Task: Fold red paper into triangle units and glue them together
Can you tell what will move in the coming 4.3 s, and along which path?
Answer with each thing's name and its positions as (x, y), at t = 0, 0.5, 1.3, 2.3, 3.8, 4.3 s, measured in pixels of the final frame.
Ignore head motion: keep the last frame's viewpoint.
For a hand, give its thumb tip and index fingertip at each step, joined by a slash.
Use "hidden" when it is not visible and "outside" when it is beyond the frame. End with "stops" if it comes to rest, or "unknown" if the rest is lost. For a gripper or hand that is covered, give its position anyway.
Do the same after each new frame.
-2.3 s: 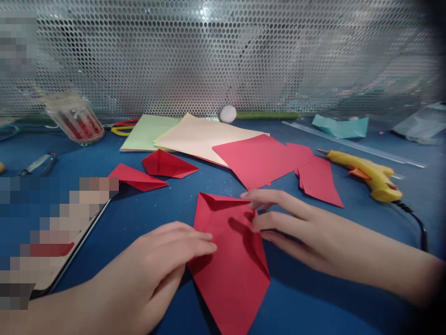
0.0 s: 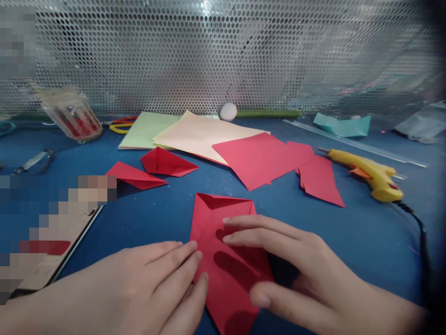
red paper sheet with folded flaps: (229, 259) (223, 255) (221, 257) (227, 258) (224, 259) (217, 246)
left hand: (181, 310)/(207, 285) (166, 304)/(206, 294) (192, 261)/(200, 275) (187, 277)/(198, 297) (196, 307)/(207, 296) (203, 309)/(216, 300)
right hand: (236, 296)/(224, 247) (246, 279)/(241, 292) (264, 310)/(243, 294) (254, 214)/(232, 204) (263, 315)/(220, 242) outside/(208, 256)

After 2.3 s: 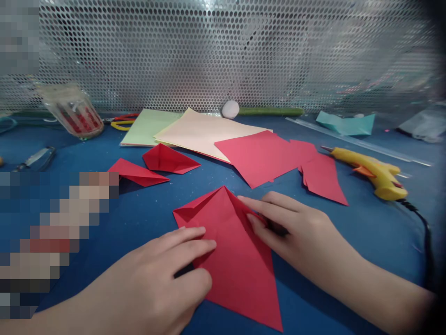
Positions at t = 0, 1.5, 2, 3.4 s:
red paper sheet with folded flaps: (230, 254) (227, 255) (220, 242) (224, 253)
left hand: (190, 273)/(201, 292) (200, 301)/(210, 292) (206, 304)/(219, 295) (209, 301)/(220, 301)
right hand: (256, 211)/(234, 201) (265, 310)/(223, 239) outside/(210, 252) (267, 330)/(252, 259)

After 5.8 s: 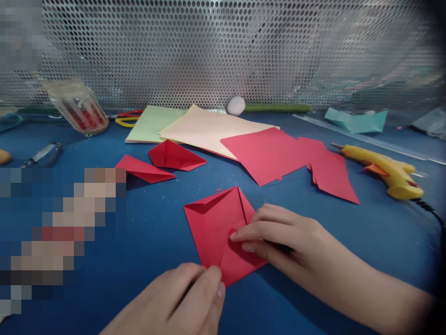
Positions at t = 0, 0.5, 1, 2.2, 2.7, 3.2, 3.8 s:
red paper sheet with folded flaps: (223, 234) (222, 236) (222, 235) (222, 233) (224, 236) (227, 236) (232, 239)
right hand: (248, 234)/(233, 243) (244, 230)/(234, 243) (244, 228)/(233, 241) (245, 255)/(237, 250) (268, 251)/(255, 260) (290, 257)/(264, 250) (272, 244)/(257, 261)

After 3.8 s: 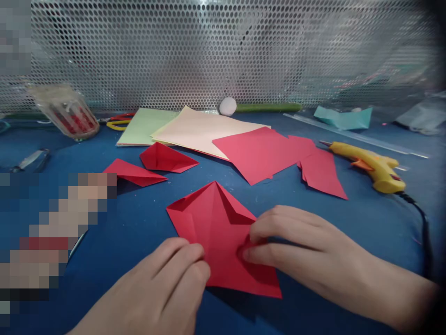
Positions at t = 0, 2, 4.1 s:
right hand: (260, 244)/(247, 261) (228, 278)/(251, 293) (239, 248)/(263, 269)

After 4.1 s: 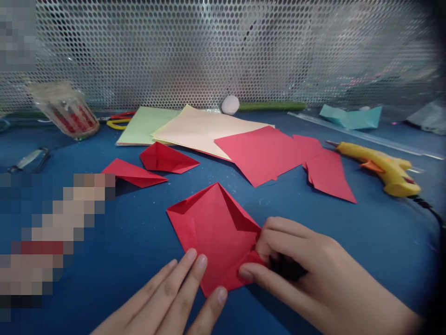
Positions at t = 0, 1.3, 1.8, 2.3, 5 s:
right hand: (242, 254)/(268, 278) (245, 248)/(269, 279) (247, 248)/(270, 279) (262, 252)/(274, 274) (264, 272)/(238, 274)

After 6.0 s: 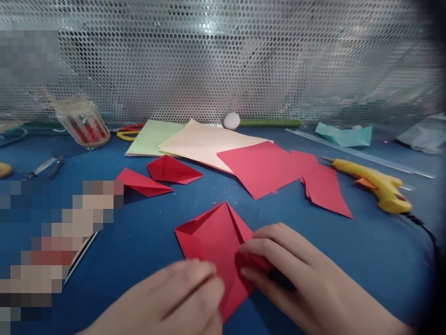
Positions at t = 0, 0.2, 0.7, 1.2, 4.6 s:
red paper sheet with folded flaps: (220, 253) (223, 260) (224, 259) (227, 274) (218, 247)
right hand: (250, 260)/(242, 266) (259, 259)/(239, 255) (248, 318)/(233, 258) (267, 281)/(244, 280) (252, 281)/(229, 280)

